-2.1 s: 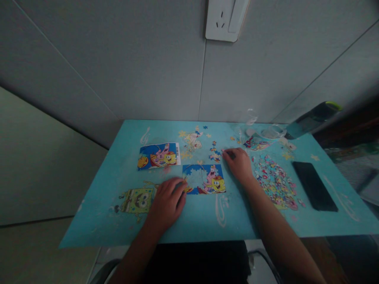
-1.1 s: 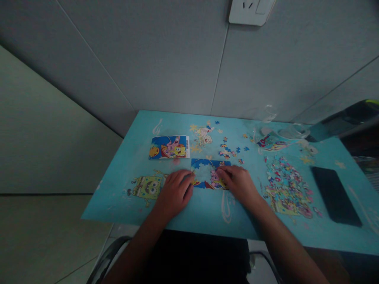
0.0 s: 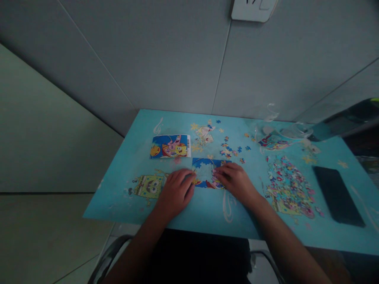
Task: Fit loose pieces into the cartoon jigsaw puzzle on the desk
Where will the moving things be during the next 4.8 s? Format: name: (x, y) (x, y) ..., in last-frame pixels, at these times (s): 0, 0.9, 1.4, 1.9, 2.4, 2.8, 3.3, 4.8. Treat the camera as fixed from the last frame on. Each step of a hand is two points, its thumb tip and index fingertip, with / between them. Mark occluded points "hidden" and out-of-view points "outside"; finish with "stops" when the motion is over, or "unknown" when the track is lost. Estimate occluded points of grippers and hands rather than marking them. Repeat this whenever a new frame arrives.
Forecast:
small pink jigsaw piece: (214, 172) (214, 173) (215, 174) (217, 171) (217, 173) (235, 160) hidden hidden
small dark multicolored jigsaw piece: hidden hidden hidden hidden hidden hidden (228, 155) (214, 176)
right hand: (218, 175)/(214, 172) (218, 175)/(216, 175) (220, 174)/(217, 174) (222, 172)/(218, 171) (220, 173)/(218, 173) (240, 162)/(237, 161) (233, 159)/(229, 154) (216, 176)/(214, 177)

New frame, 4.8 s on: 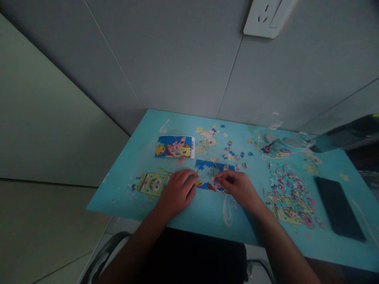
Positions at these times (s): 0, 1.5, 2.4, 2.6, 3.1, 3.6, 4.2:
small dark multicolored jigsaw piece: (216, 178) (246, 161) (247, 160) (247, 160) (247, 160) hidden hidden
small blue patterned jigsaw piece: hidden hidden hidden hidden hidden (234, 147) (224, 158)
left hand: (195, 186)/(199, 180) (189, 191)/(196, 180) (188, 191)/(195, 180) (188, 191)/(196, 180) (189, 190)/(196, 179) (191, 189)/(198, 179) (193, 188)/(200, 179)
right hand: (218, 179)/(216, 180) (252, 164)/(249, 159) (247, 168)/(245, 167) (247, 169)/(245, 168) (246, 169)/(244, 167) (236, 149)/(233, 145) (227, 157)/(226, 159)

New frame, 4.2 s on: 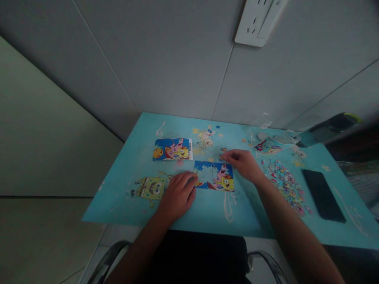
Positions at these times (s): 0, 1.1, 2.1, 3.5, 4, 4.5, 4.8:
small blue patterned jigsaw piece: (221, 157) (213, 179) (213, 178) (210, 178) (214, 176) (211, 177) (210, 176)
right hand: (224, 156)/(223, 158) (216, 179)/(212, 184) (217, 182)/(214, 181) (213, 180)/(212, 180) (215, 179)/(214, 180) (213, 179)/(212, 180) (213, 179)/(211, 179)

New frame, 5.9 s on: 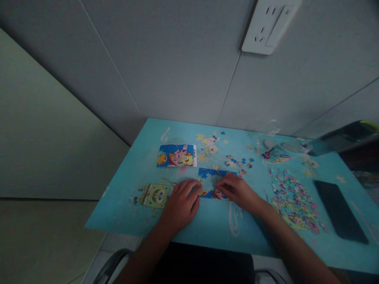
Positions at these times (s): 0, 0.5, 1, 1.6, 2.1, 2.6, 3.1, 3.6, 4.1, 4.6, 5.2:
small blue patterned jigsaw piece: (216, 186) (217, 188) (220, 186) (221, 167) hidden hidden hidden hidden hidden hidden hidden
left hand: (198, 198)/(204, 188) (198, 198)/(203, 188) (198, 198)/(202, 188) (200, 197)/(204, 187) (203, 202)/(210, 189) (204, 204)/(211, 192) (205, 206)/(211, 192) (206, 206)/(211, 192) (206, 206)/(211, 192) (210, 211)/(213, 194) (211, 211)/(213, 193)
right hand: (219, 189)/(217, 189) (220, 190)/(218, 190) (223, 188)/(221, 189) (225, 166)/(222, 166) (217, 204)/(210, 197) (218, 207)/(210, 198) (219, 207)/(211, 198) (220, 201)/(214, 194) (218, 201)/(212, 198) (218, 203)/(213, 198) (221, 208)/(212, 195)

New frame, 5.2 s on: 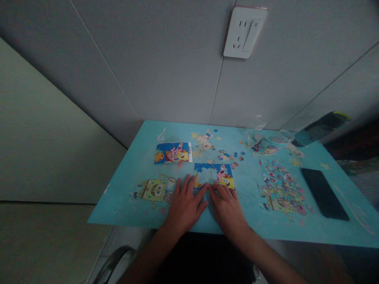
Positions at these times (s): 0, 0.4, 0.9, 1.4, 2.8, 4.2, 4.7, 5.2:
right hand: (216, 198)/(207, 187) (221, 195)/(209, 187) (219, 197)/(208, 189) (223, 191)/(218, 184) (222, 192)/(216, 186) (234, 191)/(228, 185) (243, 186)/(235, 182) (256, 182)/(247, 190)

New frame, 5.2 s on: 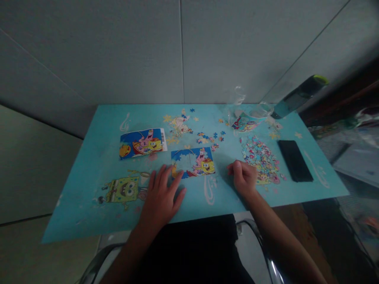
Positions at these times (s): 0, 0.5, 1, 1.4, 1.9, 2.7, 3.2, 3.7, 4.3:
right hand: (235, 163)/(227, 171) (223, 164)/(222, 173) (219, 167)/(222, 177) (218, 167)/(222, 177) (225, 159)/(224, 168) (215, 152)/(213, 148) (213, 152)/(210, 148) (219, 147)/(220, 143) (218, 148)/(216, 145)

